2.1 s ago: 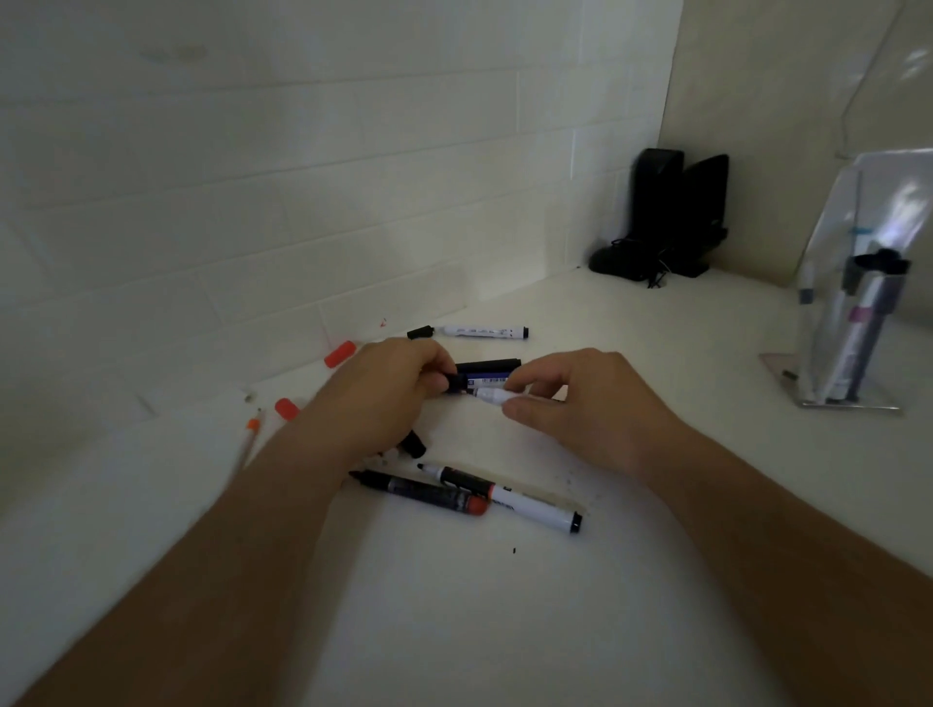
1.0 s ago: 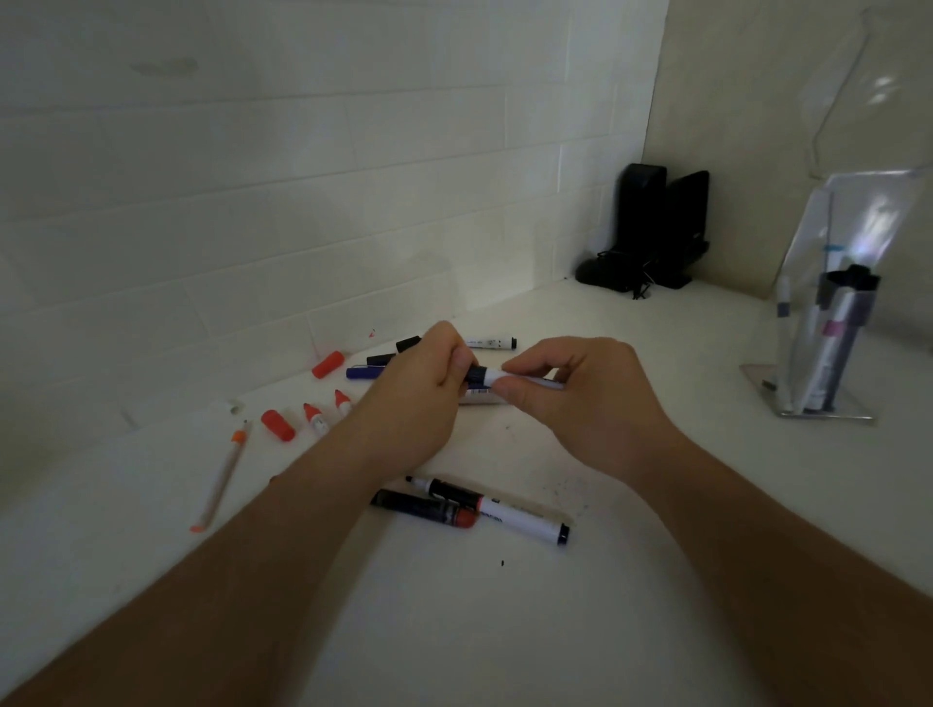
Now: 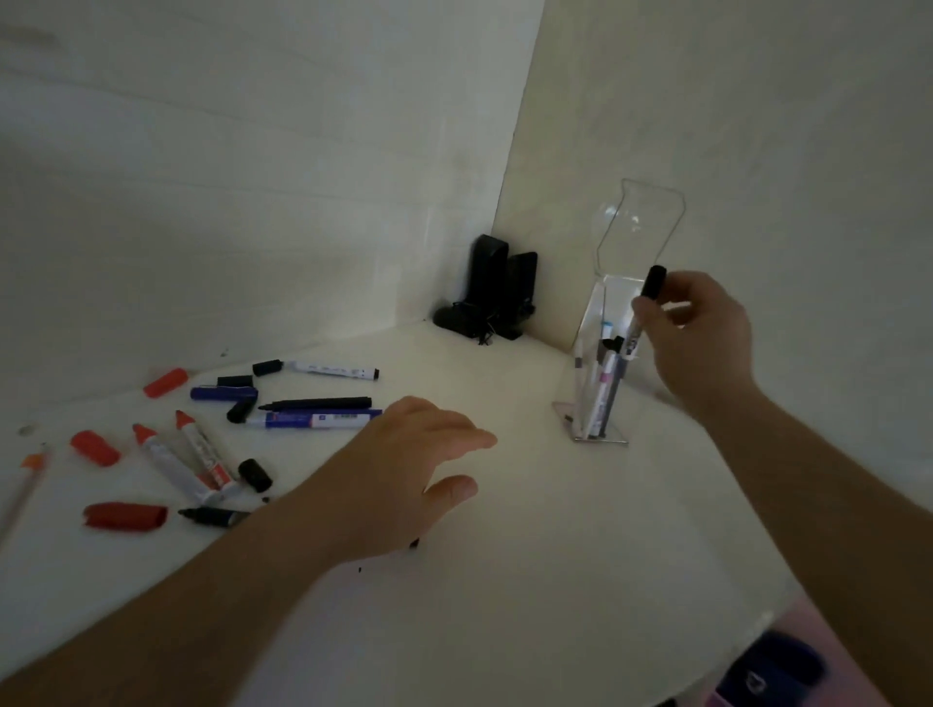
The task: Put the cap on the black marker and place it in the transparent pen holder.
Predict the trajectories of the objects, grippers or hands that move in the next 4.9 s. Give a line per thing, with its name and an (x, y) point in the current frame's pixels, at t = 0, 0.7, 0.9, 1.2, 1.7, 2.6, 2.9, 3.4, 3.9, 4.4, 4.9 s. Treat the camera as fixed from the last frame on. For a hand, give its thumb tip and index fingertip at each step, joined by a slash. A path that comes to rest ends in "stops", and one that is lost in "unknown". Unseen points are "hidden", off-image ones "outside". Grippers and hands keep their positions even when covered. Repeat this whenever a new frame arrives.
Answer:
black and white marker: (353, 521) (353, 521) (353, 521) (351, 521) (385, 420) (392, 424) (393, 423) (432, 411) (642, 323) hidden hidden
black marker cap: (255, 475) (255, 475) (255, 475) (261, 473) (298, 397) (340, 418) (347, 417) (378, 394) (670, 275) hidden hidden
left hand: (480, 475)/(502, 423) (387, 420)/(407, 413) (261, 420)/(283, 415) (256, 469)/(281, 463) (297, 405)/(314, 387) (336, 400)/(346, 419) (343, 401)/(348, 415) (386, 399)/(402, 376) (442, 456)/(461, 430) (433, 468)/(451, 449) (293, 422)/(298, 407)
right hand: (644, 299)/(650, 286) (595, 352)/(570, 328) (375, 453)/(371, 448) (340, 520)/(340, 492) (375, 422)/(376, 418) (368, 418)/(356, 412) (366, 418)/(358, 419) (398, 404)/(389, 395) (655, 291)/(661, 281) (630, 337)/(625, 315) (325, 410)/(326, 382)

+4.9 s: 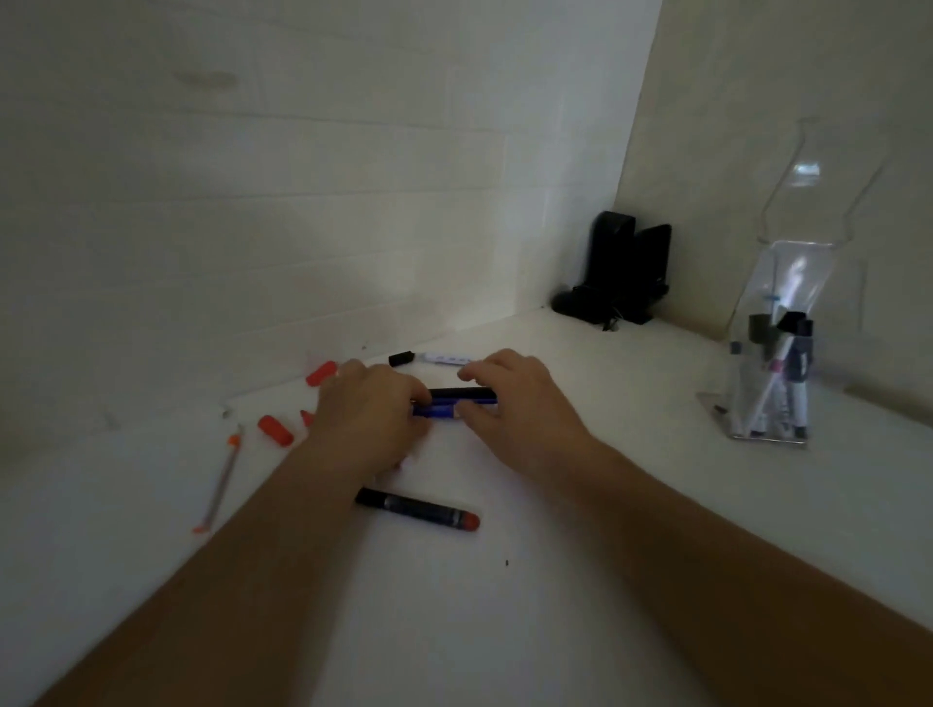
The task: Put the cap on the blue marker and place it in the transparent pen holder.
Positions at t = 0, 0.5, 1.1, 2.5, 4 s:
blue and white marker: (442, 411) (503, 394) (499, 407) (508, 381) (529, 390)
black marker cap: (390, 397) (390, 397) (390, 397) (434, 351) hidden
left hand: (430, 411)/(433, 397) (383, 328)/(402, 316) (265, 345)/(299, 333) (413, 346)/(425, 344) outside
right hand: (459, 400)/(458, 373) (488, 401)/(486, 391) (487, 411)/(483, 399) (492, 379)/(482, 392) (519, 368)/(508, 381)

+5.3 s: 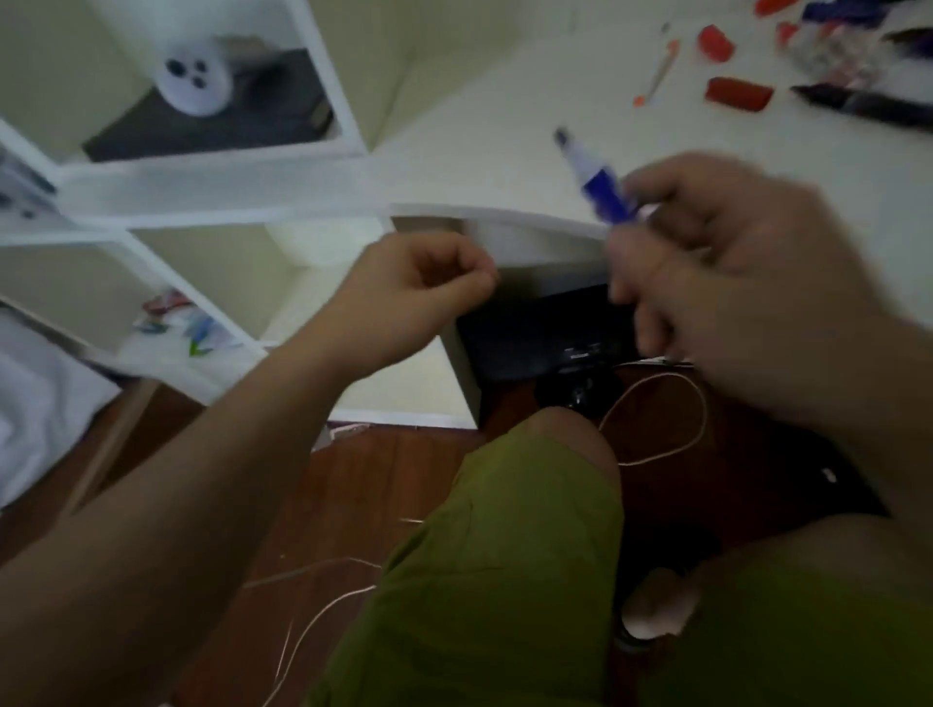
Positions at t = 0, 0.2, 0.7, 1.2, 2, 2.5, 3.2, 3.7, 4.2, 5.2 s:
blue and white marker: (620, 208) (528, 321) (449, 367) (279, 382) (332, 308) (449, 402) (482, 529) (468, 514) (440, 455) hidden
left hand: (490, 281)/(498, 284) (434, 340)/(446, 340) (364, 356)/(367, 356) (262, 419)/(271, 422) (252, 323)/(263, 330) (433, 415)/(420, 421) (444, 541)/(445, 519) (451, 528)/(449, 526) (411, 460)/(424, 464) unknown
right hand: (611, 221)/(607, 207) (515, 321)/(508, 310) (431, 359)/(438, 367) (271, 390)/(285, 388) (321, 321)/(339, 315) (440, 406)/(449, 411) (473, 532)/(479, 536) (459, 512)/(465, 516) (426, 447)/(430, 449) unknown

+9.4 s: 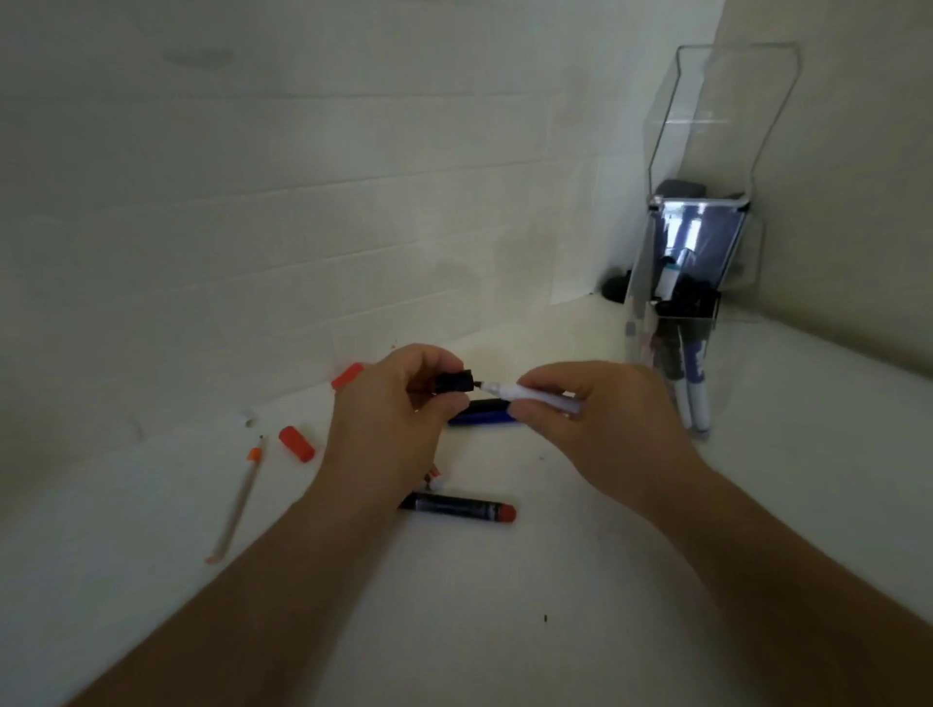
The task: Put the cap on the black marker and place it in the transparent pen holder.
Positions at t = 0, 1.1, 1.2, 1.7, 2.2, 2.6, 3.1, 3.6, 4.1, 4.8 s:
white marker with black end: (536, 396) (551, 403) (550, 393) (545, 400) (550, 407) (551, 416) (569, 403) (755, 254) hidden hidden
black marker cap: (453, 382) (465, 383) (451, 371) (455, 388) (479, 381) (489, 404) (495, 397) (794, 159) hidden hidden
left hand: (455, 395)/(457, 369) (471, 390)/(477, 371) (456, 375)/(464, 353) (439, 368)/(439, 363) (467, 385)/(473, 359) (482, 399)/(495, 391) (501, 401)/(514, 383) (563, 443)/(582, 394) (426, 405)/(476, 400) (328, 508)/(331, 473)
right hand: (515, 392)/(516, 396) (522, 388)/(528, 411) (527, 380)/(535, 407) (521, 386)/(522, 407) (517, 396)/(517, 409) (520, 410)/(518, 409) (520, 392)/(510, 400) (776, 192)/(782, 155) (740, 307)/(715, 283) (450, 505)/(443, 477)

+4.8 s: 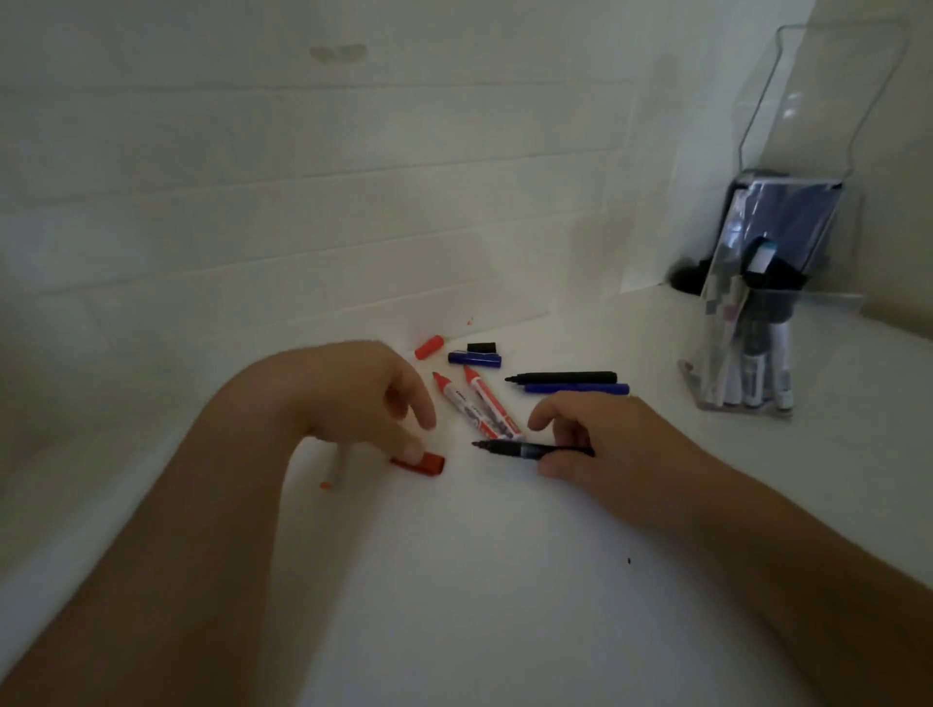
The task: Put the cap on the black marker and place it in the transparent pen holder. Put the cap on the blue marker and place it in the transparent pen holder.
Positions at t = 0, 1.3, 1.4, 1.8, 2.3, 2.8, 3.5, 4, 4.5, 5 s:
black marker with red end: (535, 450) (616, 405) (613, 404) (621, 401) (792, 284) (795, 322) (797, 361) stops
dark red marker cap: (420, 462) (561, 395) (562, 395) (561, 377) (800, 179) (804, 244) (808, 307) stops
slim blue pen: (573, 388) (573, 388) (573, 388) (573, 388) (573, 388) (573, 388) (578, 389) (625, 365) (638, 366) (630, 375)
blue pen cap: (474, 359) (474, 359) (474, 359) (474, 359) (474, 359) (474, 359) (474, 359) (488, 356) (486, 309) (524, 361)
left hand: (428, 449)/(429, 422) (560, 395)/(574, 391) (561, 395)/(575, 388) (578, 397)/(570, 369) (584, 385)/(605, 336) (606, 426)/(622, 413) (414, 323)/(438, 306) (465, 338)/(481, 334) (456, 321)/(478, 300) (480, 362)/(512, 339)
right hand: (534, 459)/(530, 432) (571, 406)/(585, 387) (569, 408)/(590, 393) (582, 393)/(575, 386) (786, 231)/(785, 197) (822, 275)/(785, 284) (568, 393)/(571, 380) (597, 373)/(605, 378) (599, 371)/(598, 374) (589, 373)/(591, 374)

